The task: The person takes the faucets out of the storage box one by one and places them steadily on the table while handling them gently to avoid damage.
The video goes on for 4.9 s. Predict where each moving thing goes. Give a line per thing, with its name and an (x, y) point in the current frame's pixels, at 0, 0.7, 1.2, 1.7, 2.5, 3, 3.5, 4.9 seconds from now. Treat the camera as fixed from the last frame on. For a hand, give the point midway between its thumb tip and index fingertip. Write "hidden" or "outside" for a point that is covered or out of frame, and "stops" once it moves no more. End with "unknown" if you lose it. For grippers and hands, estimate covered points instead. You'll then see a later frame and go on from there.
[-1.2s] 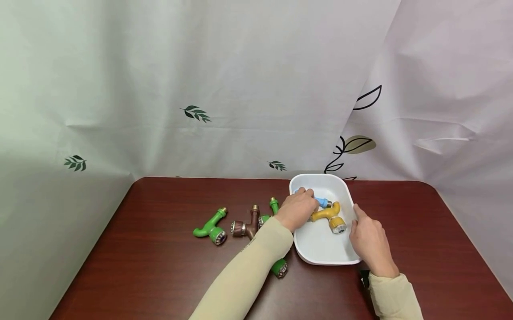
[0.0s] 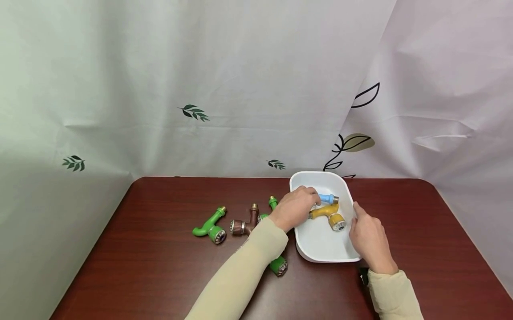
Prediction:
blue faucet: (322, 198) (319, 194) (310, 190) (294, 191) (275, 195) (265, 198) (254, 206) (227, 233)
left hand: (312, 207) (310, 206) (301, 203) (284, 206) (266, 211) (256, 215) (245, 224) (219, 255)

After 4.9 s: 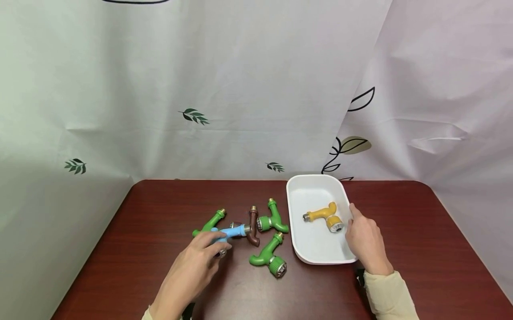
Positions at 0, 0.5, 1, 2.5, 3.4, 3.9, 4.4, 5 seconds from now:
blue faucet: (227, 235) (227, 242) (228, 249) (230, 255) (231, 256) (231, 256) (224, 258) (224, 258)
left hand: (219, 256) (216, 265) (218, 271) (225, 282) (228, 285) (230, 284) (231, 277) (242, 255)

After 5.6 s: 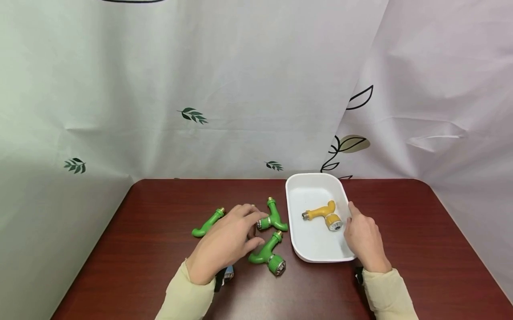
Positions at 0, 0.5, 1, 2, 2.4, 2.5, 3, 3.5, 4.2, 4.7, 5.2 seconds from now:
yellow faucet: (325, 213) (325, 213) (325, 213) (325, 213) (327, 213) (327, 213) (325, 213) (325, 227) (326, 226) (328, 218) (314, 207)
left hand: (261, 232) (283, 216) (301, 213) (314, 222) (311, 226) (310, 227) (307, 227) (303, 232) (304, 227) (307, 222) (296, 216)

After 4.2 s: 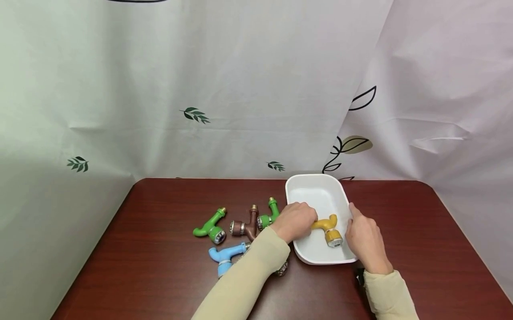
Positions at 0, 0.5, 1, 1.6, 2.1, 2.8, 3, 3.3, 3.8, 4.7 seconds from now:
yellow faucet: (328, 227) (330, 219) (316, 208) (272, 198) (240, 204) (213, 227) (207, 235) (202, 244) (198, 252) (197, 262)
left hand: (305, 227) (308, 223) (297, 216) (256, 211) (221, 219) (193, 244) (186, 252) (181, 263) (176, 273) (176, 280)

